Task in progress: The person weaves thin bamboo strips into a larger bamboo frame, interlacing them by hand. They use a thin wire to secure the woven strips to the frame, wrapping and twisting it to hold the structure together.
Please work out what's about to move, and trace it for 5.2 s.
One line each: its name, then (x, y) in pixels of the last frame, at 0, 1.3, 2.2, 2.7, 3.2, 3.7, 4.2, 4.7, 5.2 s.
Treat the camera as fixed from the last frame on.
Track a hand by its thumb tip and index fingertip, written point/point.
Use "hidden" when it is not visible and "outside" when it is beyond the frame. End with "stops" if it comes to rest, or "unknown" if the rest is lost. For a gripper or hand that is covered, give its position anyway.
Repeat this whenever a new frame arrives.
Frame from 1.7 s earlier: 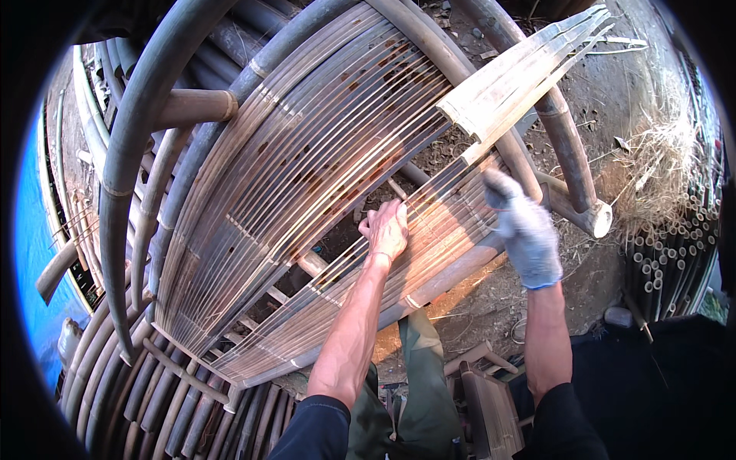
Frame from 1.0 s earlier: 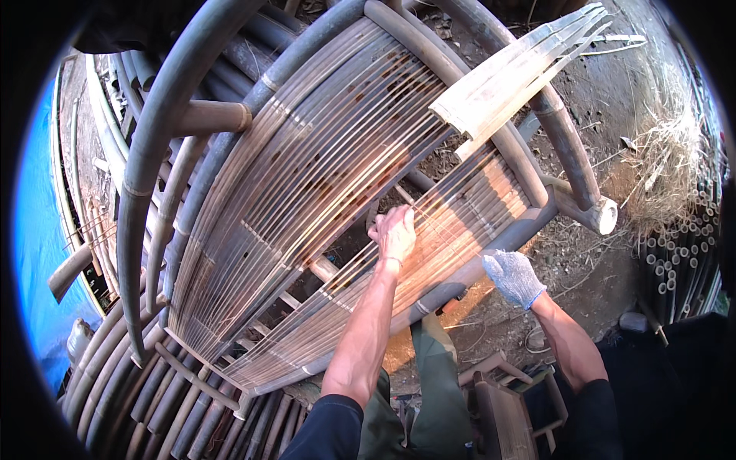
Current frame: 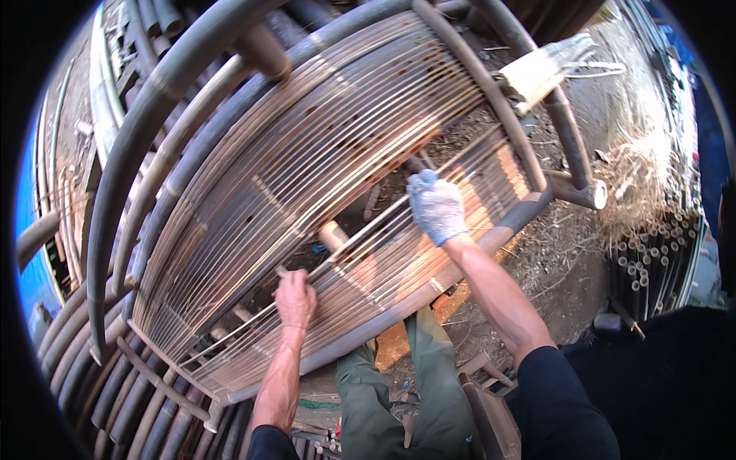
thin copper wire: hidden hidden (412, 181) (442, 173) (477, 195) (511, 235) (440, 187) (460, 183) (448, 212)
left hand: (305, 283)/(300, 273) (394, 281)/(391, 244) (406, 177)/(401, 172) (413, 186)/(409, 191) (420, 180)/(413, 178) (424, 187)/(419, 192) (425, 190)/(421, 194) (426, 189)/(422, 190) (430, 185)/(428, 190)
right hand: (414, 188)/(413, 186) (557, 340)/(553, 341) (422, 164)/(419, 165) (470, 147)/(469, 135) (544, 232)/(545, 242) (599, 293)/(604, 278) (449, 194)/(456, 183) (482, 196)/(486, 208) (468, 261)/(457, 250)

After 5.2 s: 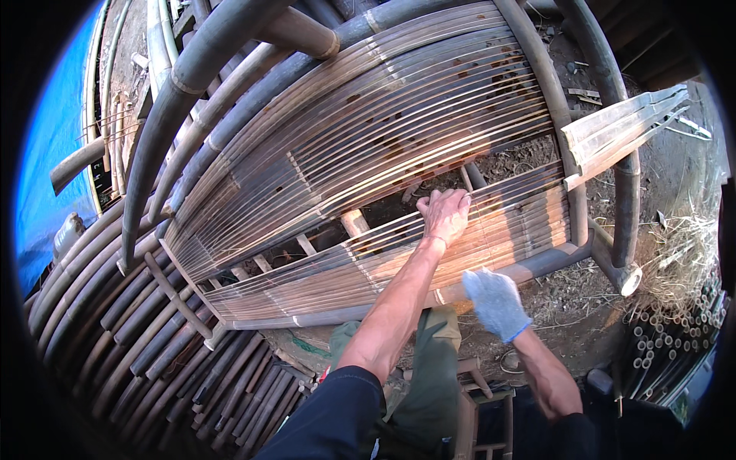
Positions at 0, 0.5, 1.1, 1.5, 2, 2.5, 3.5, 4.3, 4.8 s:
thin copper wire: hidden hidden hidden (303, 261) (335, 238) (312, 264) (328, 258) (348, 268) (361, 272)
left hand: (466, 198)/(464, 200) (456, 198)/(449, 182) (304, 298)/(306, 282) (298, 271)/(300, 258) (323, 241)/(327, 233) (312, 265)/(314, 264) (322, 258)/(322, 247) (326, 257)/(330, 254) (328, 255)/(330, 248)
right hand: (472, 292)/(466, 277) (560, 250)/(548, 259) (359, 300)/(374, 296) (377, 334)/(384, 326) (336, 237)/(344, 236) (312, 274)/(312, 264) (335, 268)/(344, 261) (373, 291)/(380, 294) (383, 306)/(390, 311)

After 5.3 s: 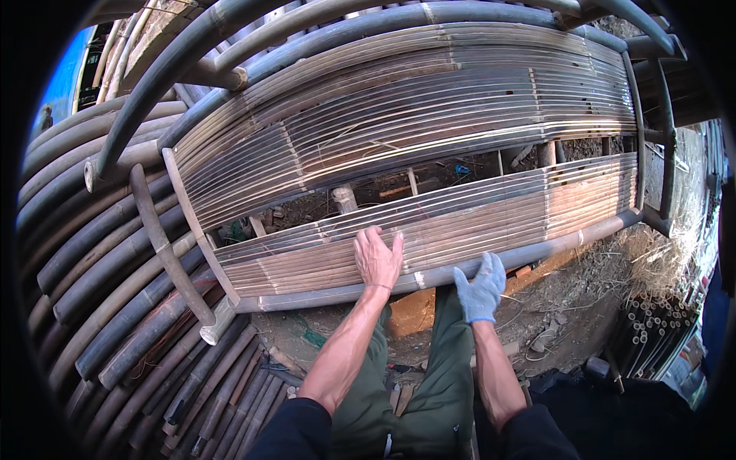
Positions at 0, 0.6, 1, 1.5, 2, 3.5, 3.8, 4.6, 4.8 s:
thin copper wire: (431, 219) (444, 253) (431, 242) (448, 246) (433, 265) (405, 175) (407, 193) (421, 216) (418, 212)
left hand: (396, 236)/(380, 231) (350, 306)/(338, 291) (399, 396)/(402, 396) (357, 239)/(364, 240) (285, 413)/(282, 404) (404, 194)/(402, 185) (407, 199)/(405, 200) (403, 207)/(398, 209) (404, 206)/(400, 189)
right hand: (461, 271)/(488, 257) (473, 308)/(471, 310) (468, 306)/(465, 300) (485, 308)/(484, 303) (461, 341)/(464, 328) (417, 188)/(420, 190) (416, 195)/(417, 188) (434, 231)/(451, 216) (417, 219)/(428, 221)

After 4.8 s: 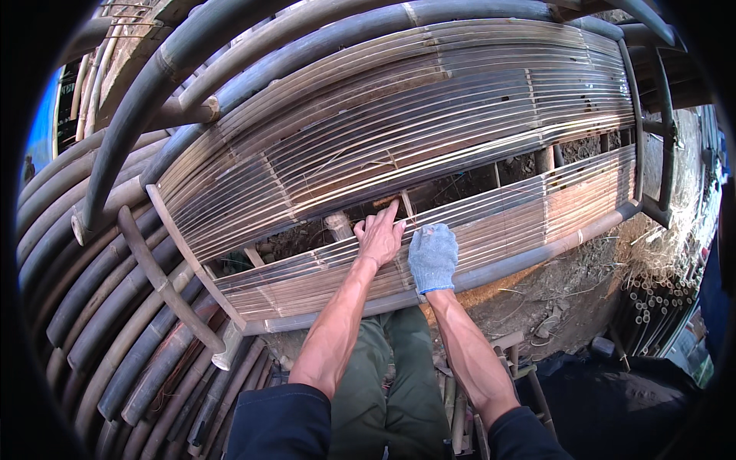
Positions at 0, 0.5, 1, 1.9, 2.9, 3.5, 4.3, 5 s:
thin copper wire: (416, 224) (435, 218) (424, 223) (416, 213) (422, 234) (407, 215) (429, 224) (410, 235)
left hand: (402, 223)/(396, 204) (406, 226)/(401, 213) (408, 232)/(398, 209) (409, 233)/(399, 210) (406, 230)/(400, 211) (408, 230)/(401, 208) (408, 229)/(402, 219) (409, 230)/(402, 221)
right hand: (416, 235)/(427, 236) (469, 215)/(458, 219) (471, 215)/(490, 193) (420, 192)/(427, 186) (431, 244)/(439, 242) (412, 208)/(414, 211) (473, 230)/(465, 236) (407, 266)/(410, 267)

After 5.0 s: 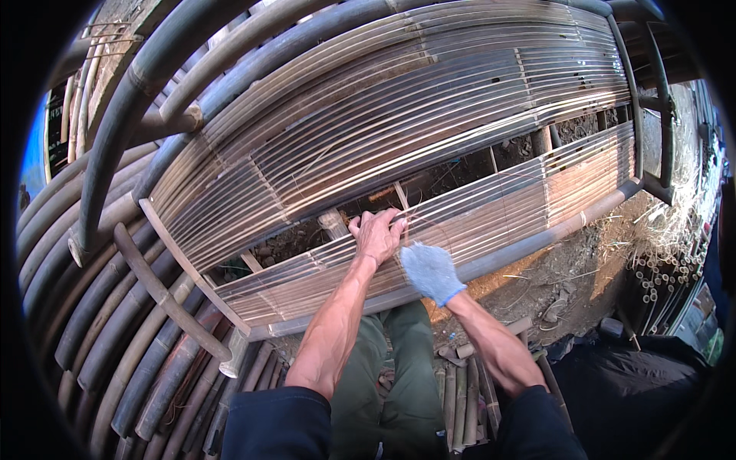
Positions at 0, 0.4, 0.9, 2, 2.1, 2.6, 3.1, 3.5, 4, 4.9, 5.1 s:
thin copper wire: (408, 228) (434, 219) (437, 232) (427, 237) (424, 242) (446, 265) (423, 225) (420, 227) (431, 227) (449, 228) (439, 213)
left hand: (407, 223)/(399, 214) (408, 230)/(397, 211) (406, 229)/(393, 206) (402, 228)/(389, 203) (402, 228)/(387, 202) (401, 228)/(384, 194) (403, 229)/(392, 204) (408, 228)/(397, 206) stops
right hand: (408, 259)/(411, 261) (458, 237)/(454, 236) (462, 270)/(477, 262) (433, 293)/(435, 282) (454, 286)/(445, 282) (499, 303)/(499, 308) (450, 254)/(473, 234) (428, 237)/(433, 234) (447, 250)/(476, 228) (502, 240)/(495, 248) (508, 210)/(493, 221)

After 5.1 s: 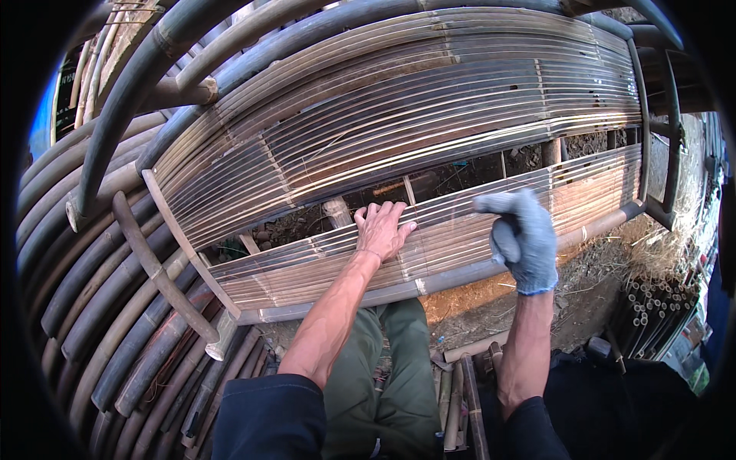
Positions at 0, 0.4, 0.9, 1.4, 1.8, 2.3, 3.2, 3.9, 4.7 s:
thin copper wire: (446, 212) (407, 250) (460, 242) hidden hidden hidden hidden hidden hidden
thin copper wire: hidden hidden hidden hidden hidden (286, 248) (302, 257) (254, 262) (282, 262)
left hand: (414, 226)/(404, 206) (418, 220)/(406, 200) (390, 224)/(373, 202) (280, 268)/(279, 270) (240, 319)/(222, 300) (261, 240)/(263, 239) (261, 253)/(265, 255) (265, 254)/(267, 249) (259, 253)/(256, 244)
right hand: (515, 215)/(499, 224) (392, 299)/(389, 289) (512, 271)/(504, 273) (403, 305)/(411, 293) (232, 368)/(233, 359) (284, 228)/(290, 229) (390, 383)/(407, 371) (262, 275)/(266, 280) (319, 286)/(324, 279)

